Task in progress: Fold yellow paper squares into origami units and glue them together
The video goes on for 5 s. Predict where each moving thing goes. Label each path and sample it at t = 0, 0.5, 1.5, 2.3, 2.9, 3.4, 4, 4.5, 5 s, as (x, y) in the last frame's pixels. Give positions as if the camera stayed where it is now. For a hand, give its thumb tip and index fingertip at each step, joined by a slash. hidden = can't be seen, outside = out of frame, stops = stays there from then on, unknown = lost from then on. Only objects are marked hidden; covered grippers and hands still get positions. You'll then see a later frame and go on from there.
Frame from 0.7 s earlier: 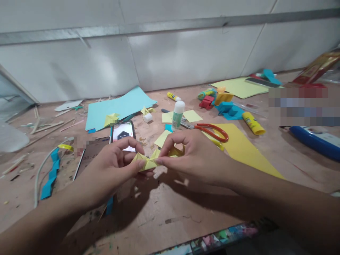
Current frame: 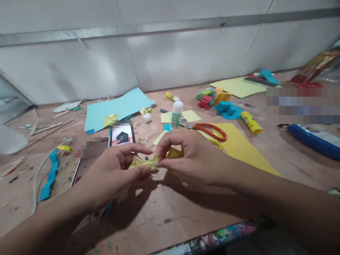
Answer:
folded yellow paper origami strip: (151, 161) (151, 151) (146, 144) (147, 126) (147, 131) (155, 135) (143, 149) (142, 161) (146, 155)
left hand: (155, 168)/(151, 157) (144, 156)/(138, 164) (138, 144)/(134, 149) (116, 127)/(117, 134) (113, 129)/(118, 138) (110, 126)/(115, 128) (111, 123)/(119, 127) (119, 125)/(128, 124) (118, 125)/(126, 124)
right hand: (159, 162)/(161, 161) (159, 142)/(158, 123) (159, 148)/(161, 146) (176, 125)/(176, 133) (175, 130)/(179, 136) (175, 136)/(177, 138) (164, 160)/(162, 164) (156, 175)/(142, 168) (157, 157)/(154, 160)

